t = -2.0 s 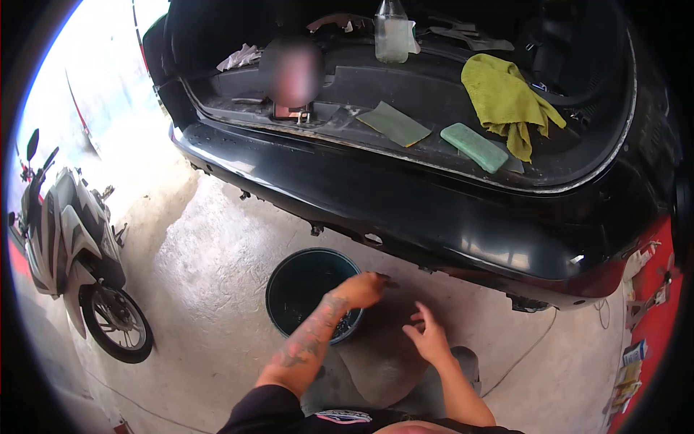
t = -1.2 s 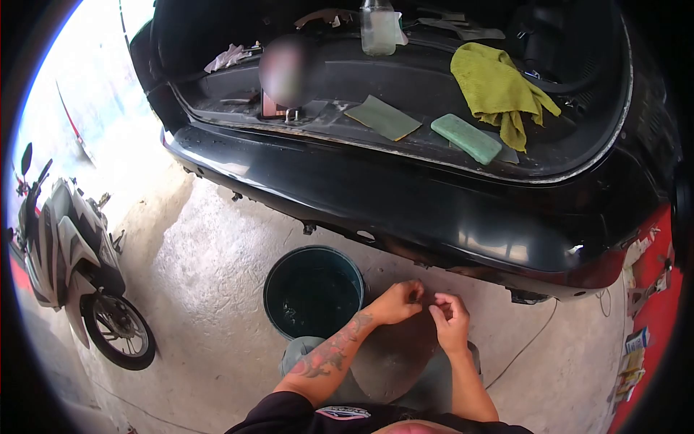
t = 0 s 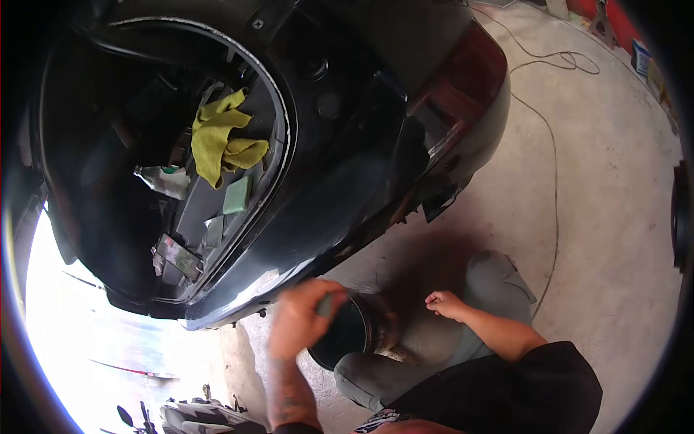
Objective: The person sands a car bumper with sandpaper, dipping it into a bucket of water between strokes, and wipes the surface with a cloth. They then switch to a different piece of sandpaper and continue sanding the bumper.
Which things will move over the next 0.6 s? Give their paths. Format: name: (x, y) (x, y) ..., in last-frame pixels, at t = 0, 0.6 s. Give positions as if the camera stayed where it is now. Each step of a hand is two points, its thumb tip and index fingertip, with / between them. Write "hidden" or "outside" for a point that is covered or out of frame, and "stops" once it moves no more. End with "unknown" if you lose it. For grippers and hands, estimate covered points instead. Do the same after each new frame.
small folded gray sandpaper: (325, 305) (262, 91)
left hand: (340, 294)/(342, 286) (279, 78)/(255, 79)

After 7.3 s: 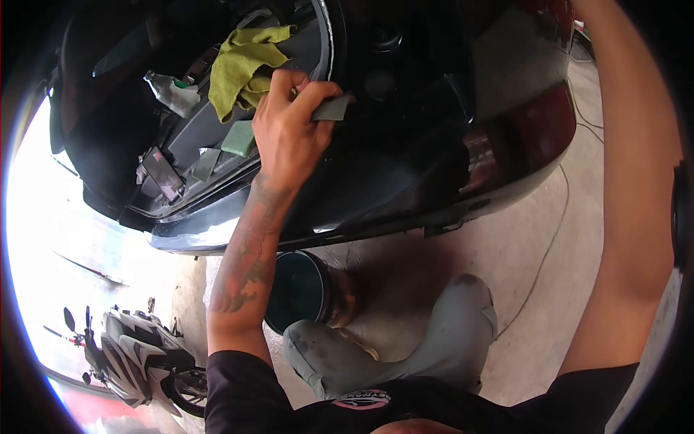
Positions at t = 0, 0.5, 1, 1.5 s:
small folded gray sandpaper: hidden (334, 130) (347, 105) (330, 84)

